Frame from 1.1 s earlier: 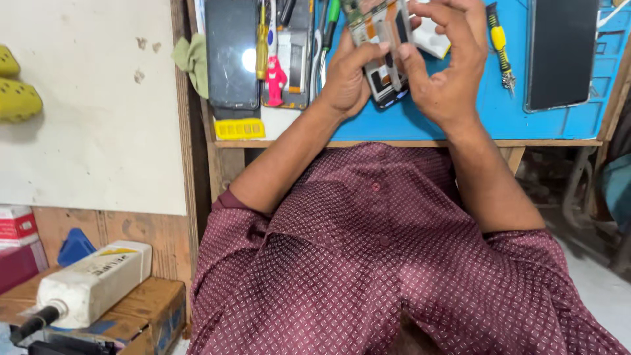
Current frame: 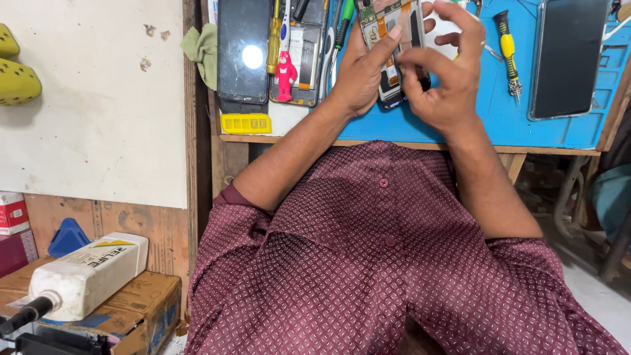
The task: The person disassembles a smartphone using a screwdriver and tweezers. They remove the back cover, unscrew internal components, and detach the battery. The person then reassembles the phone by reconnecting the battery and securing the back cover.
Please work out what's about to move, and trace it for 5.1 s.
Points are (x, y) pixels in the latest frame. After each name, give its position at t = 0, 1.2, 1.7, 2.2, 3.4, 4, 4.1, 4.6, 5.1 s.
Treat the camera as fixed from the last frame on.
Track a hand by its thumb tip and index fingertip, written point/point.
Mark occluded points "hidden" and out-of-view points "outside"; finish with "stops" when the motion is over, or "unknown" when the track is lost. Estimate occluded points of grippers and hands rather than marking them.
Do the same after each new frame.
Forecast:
opened smartphone frame with circuit board: (392, 47) (403, 49) (406, 52) (407, 54) (412, 35) (411, 20) (408, 23) (405, 19) (387, 31)
left hand: (394, 32)/(402, 4) (403, 50)/(406, 19) (406, 70)/(407, 25) (411, 72)/(419, 12) (395, 55)/(401, 2) outside outside (370, 14)/outside (358, 47)/outside
right hand: (406, 65)/(407, 55) (419, 56)/(418, 47) (413, 47)/(416, 40) (413, 51)/(423, 36) (437, 73)/(441, 60) (426, 80)/(423, 68) (418, 82)/(421, 70) (401, 83)/(436, 43) (394, 85)/(437, 43)

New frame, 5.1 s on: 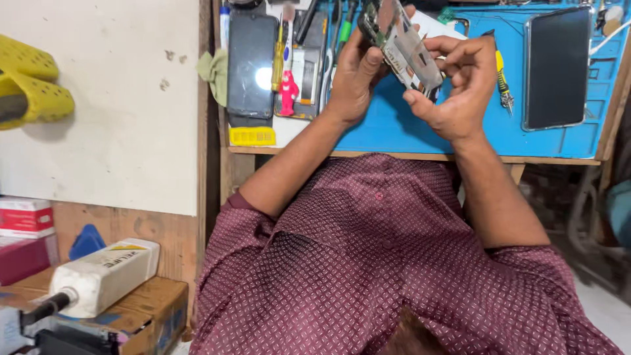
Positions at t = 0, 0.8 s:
opened smartphone frame with circuit board: (402, 45) (421, 47)
black smartphone display panel: (430, 89) (517, 53)
left hand: (374, 58)/(390, 13) (384, 32)/(401, 6)
right hand: (405, 95)/(448, 59) (522, 90)/(547, 28)

